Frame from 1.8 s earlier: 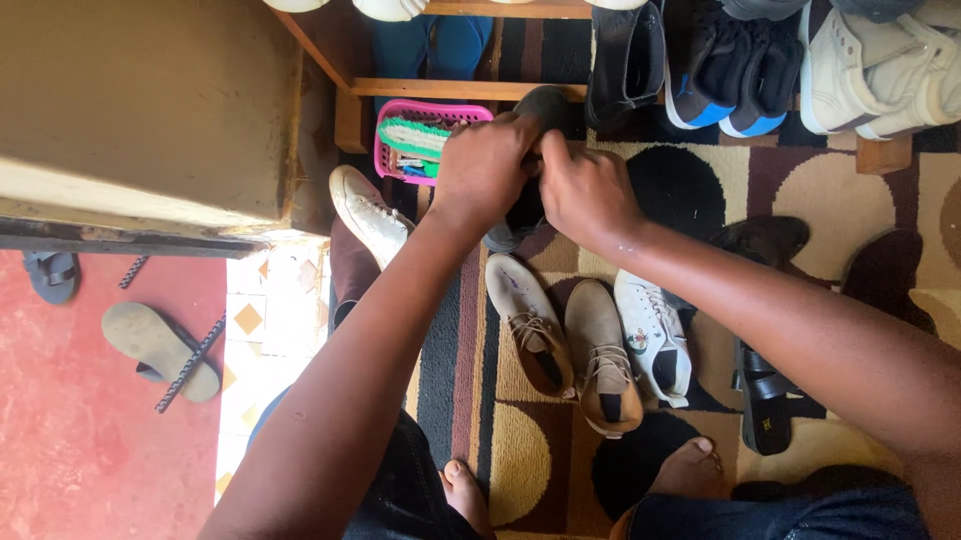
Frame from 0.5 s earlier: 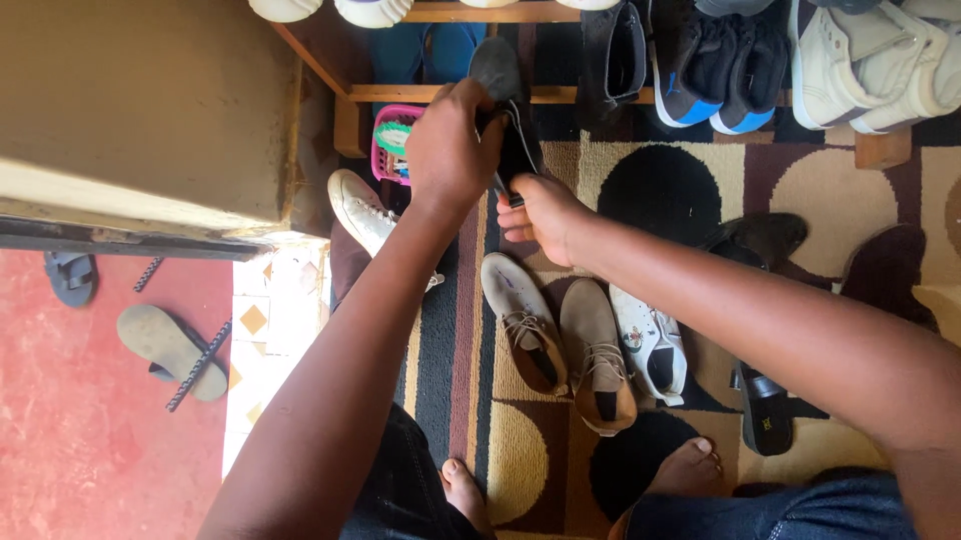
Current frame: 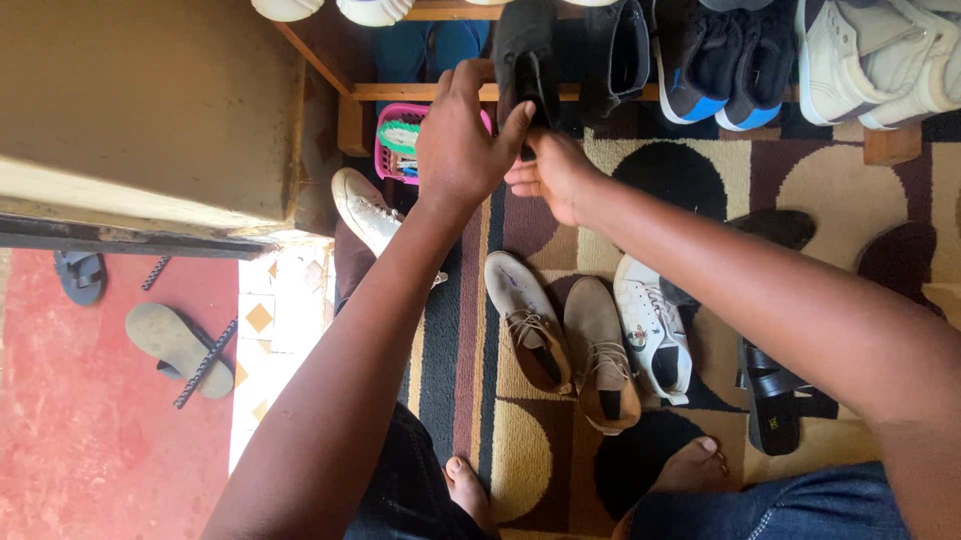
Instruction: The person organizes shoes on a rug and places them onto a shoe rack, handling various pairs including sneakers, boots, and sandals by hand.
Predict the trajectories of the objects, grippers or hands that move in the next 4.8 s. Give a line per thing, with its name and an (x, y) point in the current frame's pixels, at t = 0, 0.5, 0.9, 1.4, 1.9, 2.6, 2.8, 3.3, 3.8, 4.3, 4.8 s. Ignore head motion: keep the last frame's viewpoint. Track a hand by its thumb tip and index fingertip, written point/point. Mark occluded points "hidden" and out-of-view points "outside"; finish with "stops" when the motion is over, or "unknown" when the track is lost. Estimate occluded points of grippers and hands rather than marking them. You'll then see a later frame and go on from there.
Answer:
black ankle boot: (526, 75) (543, 46) (554, 55) (561, 68) stops
tan suede lace-up shoe: (529, 322) (529, 322) (529, 322) (529, 322) (529, 322) (511, 320) (493, 323) (489, 317) (489, 317) (491, 315) (496, 312)
tan suede lace-up shoe: (601, 354) (601, 354) (601, 354) (601, 354) (601, 354) (601, 354) (601, 354) (594, 355) (577, 300) (582, 291) (582, 291)
left hand: (529, 110)/(490, 74) (515, 130)/(488, 114) (507, 163)/(488, 137) (498, 121)/(483, 126) (534, 175)/(524, 175) (549, 219)/(531, 194) (552, 225)/(536, 200) (553, 222)/(539, 195) (543, 218)/(529, 195) (536, 219)/(522, 194) (520, 234)/(511, 219)
right hand: (524, 123)/(510, 152) (545, 70)/(530, 93) (560, 62)/(543, 105) (553, 104)/(532, 140) (547, 270)/(550, 270) (533, 347)/(545, 353) (520, 368)/(538, 356) (618, 386)/(577, 342) (581, 305)/(568, 288) (496, 354)/(496, 324) (503, 297)/(516, 295)

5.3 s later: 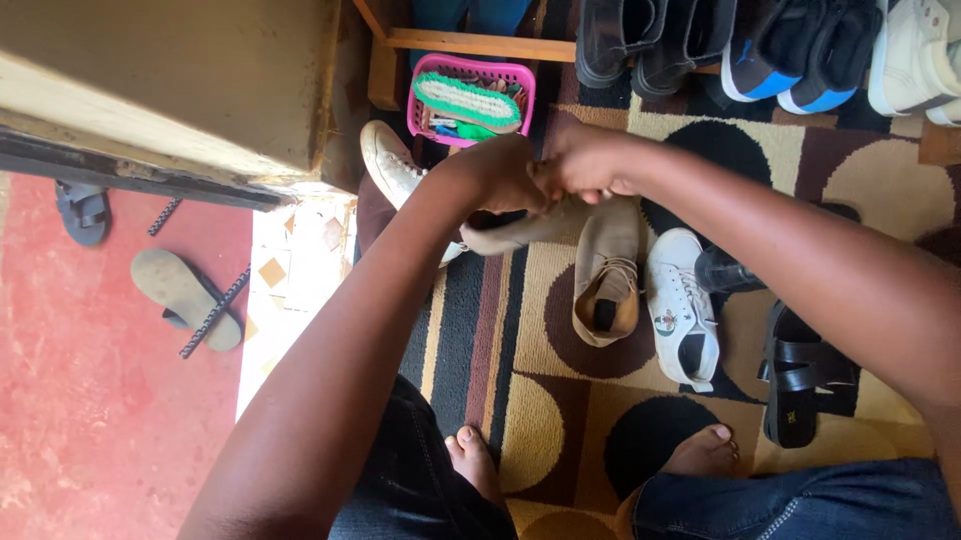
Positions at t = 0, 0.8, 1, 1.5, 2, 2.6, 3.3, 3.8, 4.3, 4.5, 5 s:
tan suede lace-up shoe: (522, 222) (498, 169) (497, 101) (517, 24) outside (530, 10) stops
tan suede lace-up shoe: (608, 272) (608, 272) (608, 272) (608, 272) (608, 272) (608, 272) (608, 272) (609, 260) (562, 194) (557, 198) (527, 180)
left hand: (537, 213)/(526, 192) (506, 144)/(522, 142) (484, 103)/(488, 94) (526, 25)/outside outside (529, 14)/outside (599, 273)/(592, 252) (594, 292)/(594, 256) (553, 188)/(546, 189) (549, 183)/(546, 179) (583, 195)/(567, 214)
right hand: (540, 183)/(550, 197) (516, 141)/(527, 158) (519, 130)/(523, 143) (524, 173)/(521, 173) (558, 176)/(556, 165) (556, 180)/(553, 172) (602, 188)/(615, 191) (609, 203)/(636, 203) (576, 213)/(558, 167) (567, 193)/(552, 149) (551, 168)/(549, 155)

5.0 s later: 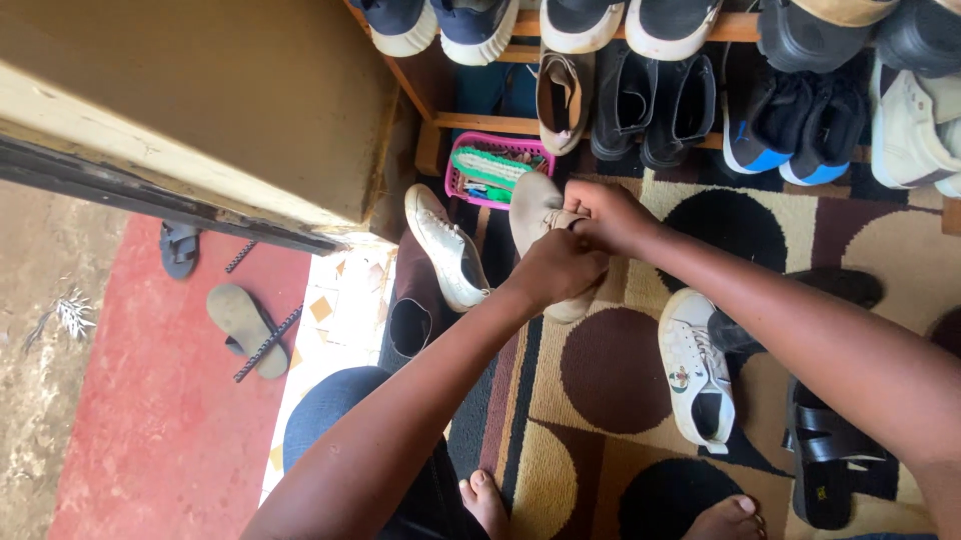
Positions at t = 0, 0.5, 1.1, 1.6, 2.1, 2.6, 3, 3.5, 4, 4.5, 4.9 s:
tan suede lace-up shoe: (553, 243) (516, 203) (485, 108) (510, 94) (518, 91) (513, 81) (527, 119) stops
black leather slip-on shoe: (803, 300) (803, 300) (803, 300) (803, 300) (803, 300) (803, 300) (803, 300) (803, 300) (841, 326) (711, 268) (682, 256)
left hand: (605, 259)/(590, 275) (522, 198)/(534, 207) (471, 99)/(493, 97) (505, 67)/(524, 67) (550, 93)/(531, 85) (541, 63)/(529, 69) (554, 184)/(559, 166) (577, 316)/(573, 272) (664, 380)/(671, 322) (621, 345)/(615, 300) (630, 359)/(636, 308)
right hand: (579, 231)/(577, 220) (523, 210)/(530, 202) (538, 245)/(531, 234) (557, 272)/(558, 270) (558, 268)/(562, 270) (562, 260)/(564, 259) (571, 225)/(585, 230) (775, 287)/(763, 286) (736, 368)/(766, 350) (673, 338)/(677, 317) (945, 430)/outside

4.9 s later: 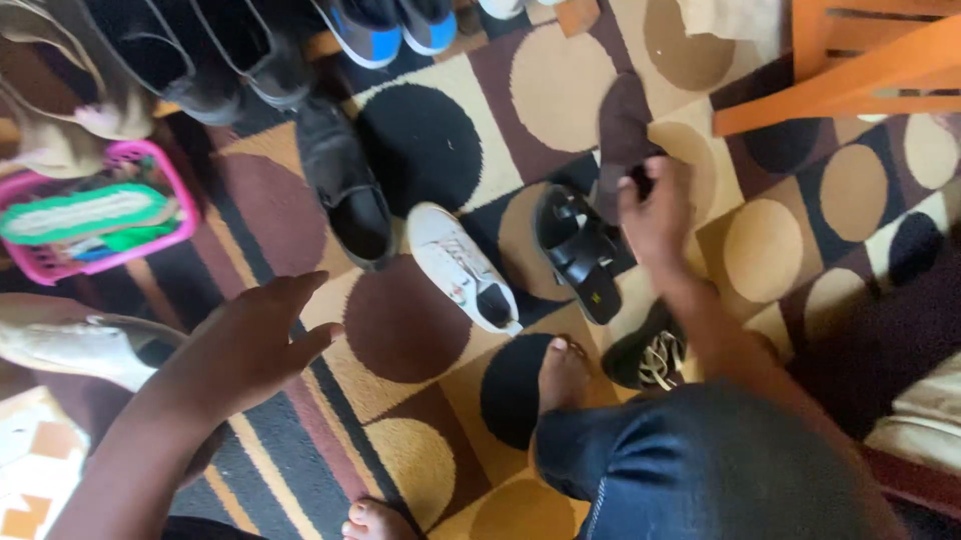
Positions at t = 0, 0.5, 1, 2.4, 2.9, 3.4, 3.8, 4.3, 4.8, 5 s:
dark brown suede boot: (626, 150) (598, 143) (425, 142) (427, 122) (427, 122) (427, 122) (427, 122) (427, 122) (424, 123) (433, 123)
black shoe with white laces: (649, 351) (649, 351) (649, 351) (667, 330) (673, 317) (485, 220) (205, 302) (149, 333) stops
left hand: (340, 329)/(324, 266) (385, 326)/(380, 264) (144, 293)/(150, 272) (418, 282)/(408, 246) (384, 303)/(371, 263) (331, 292)/(311, 256) (262, 280)/(276, 236) (278, 288)/(275, 265) (305, 286)/(291, 274) (298, 286)/(288, 269)
right hand: (628, 178)/(648, 163) (598, 161)/(601, 165) (436, 180)/(466, 184) (697, 326)/(695, 329) (702, 317)/(714, 308) (553, 209)/(536, 183) (309, 245)/(299, 241) (333, 208)/(336, 202) (441, 167)/(463, 159) (447, 153)/(464, 148)

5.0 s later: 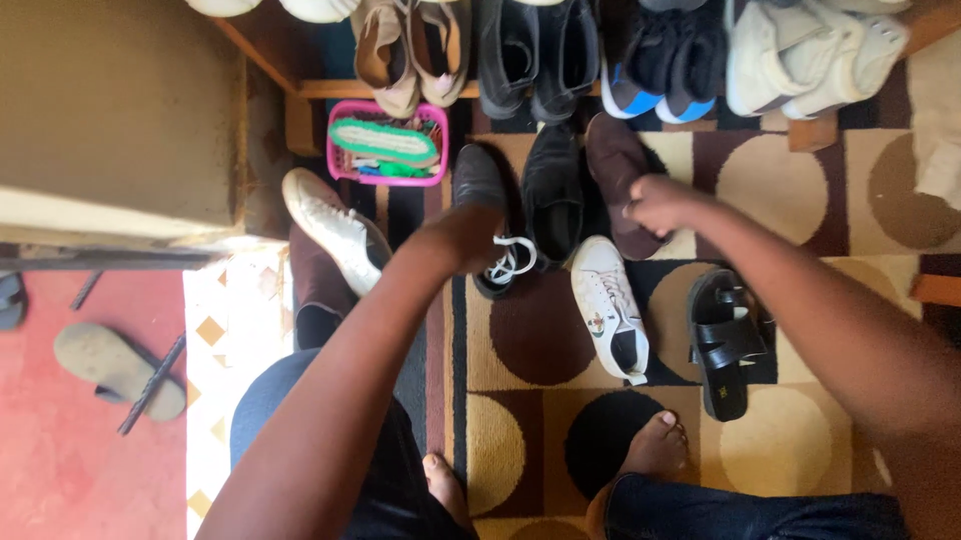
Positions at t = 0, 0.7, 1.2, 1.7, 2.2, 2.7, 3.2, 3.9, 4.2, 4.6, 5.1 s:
dark brown suede boot: (625, 183) (669, 191) (667, 196) (499, 212) (410, 236) (399, 261) (292, 138) (287, 99) (302, 89) (301, 85) (315, 82)
left hand: (502, 253)/(494, 239) (429, 207)/(418, 199) (441, 213)/(430, 212) (480, 169)/(451, 210) (382, 182)/(392, 226) (364, 242)/(382, 242) (249, 151)/(239, 136) (239, 101)/(232, 89) (261, 79)/(239, 63) (299, 107)/(309, 109) (439, 202)/(432, 190)
right hand: (628, 210)/(641, 212) (627, 201)/(650, 175) (637, 193)/(643, 175) (530, 215)/(481, 173) (412, 239)/(365, 214) (393, 246)/(335, 194) (459, 125)/(434, 120) (495, 193)/(482, 189) (489, 199)/(475, 197) (518, 191)/(508, 189) (590, 187)/(588, 184)

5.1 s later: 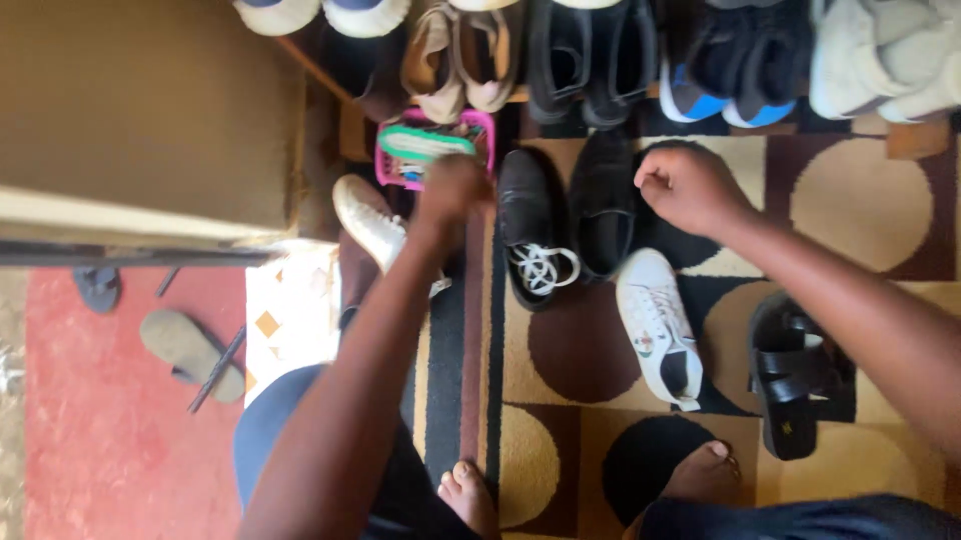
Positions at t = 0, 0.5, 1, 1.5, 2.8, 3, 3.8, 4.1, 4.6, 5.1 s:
black leather slip-on shoe: (602, 206) (602, 206) (594, 201) (564, 206) (553, 188) (548, 186) (542, 178) (554, 168) (557, 160) (573, 162)
black shoe with white laces: (530, 228) (531, 219) (530, 211) (521, 266) (621, 189) (617, 192) (623, 175) (622, 170) (614, 164) (631, 167)
left hand: (483, 192)/(478, 179) (556, 262)/(555, 259) (536, 260)/(532, 241) (527, 308)/(521, 285) (634, 195)/(628, 195) (582, 224)/(586, 230) (570, 202)/(555, 164) (587, 175)/(570, 145) (590, 174)/(573, 142) (563, 233)/(566, 222)
right hand: (645, 186)/(643, 182) (606, 233)/(629, 234) (585, 222)/(584, 213) (559, 233)/(557, 227) (649, 253)/(656, 227) (618, 259)/(610, 235) (598, 196)/(610, 154) (598, 182)/(603, 144) (591, 183)/(597, 147) (650, 235)/(640, 223)

